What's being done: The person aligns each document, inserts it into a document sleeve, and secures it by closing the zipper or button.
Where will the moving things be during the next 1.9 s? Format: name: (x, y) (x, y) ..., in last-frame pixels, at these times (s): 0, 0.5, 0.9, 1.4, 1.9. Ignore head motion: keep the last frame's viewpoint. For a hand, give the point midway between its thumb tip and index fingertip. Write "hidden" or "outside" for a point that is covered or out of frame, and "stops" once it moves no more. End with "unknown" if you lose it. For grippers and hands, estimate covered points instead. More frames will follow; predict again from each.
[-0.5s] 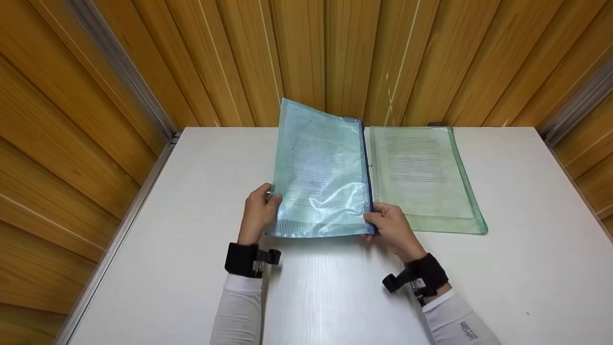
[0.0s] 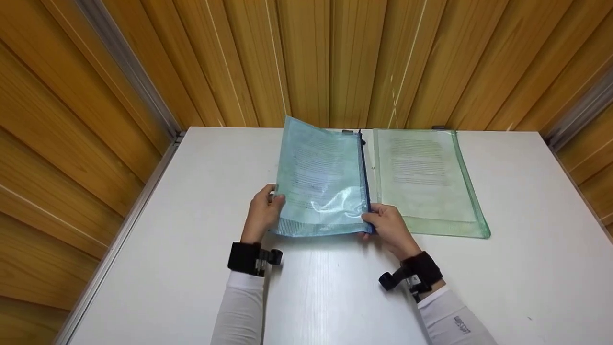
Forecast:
left hand: (289, 194) (284, 202) (278, 202) (275, 200) unknown

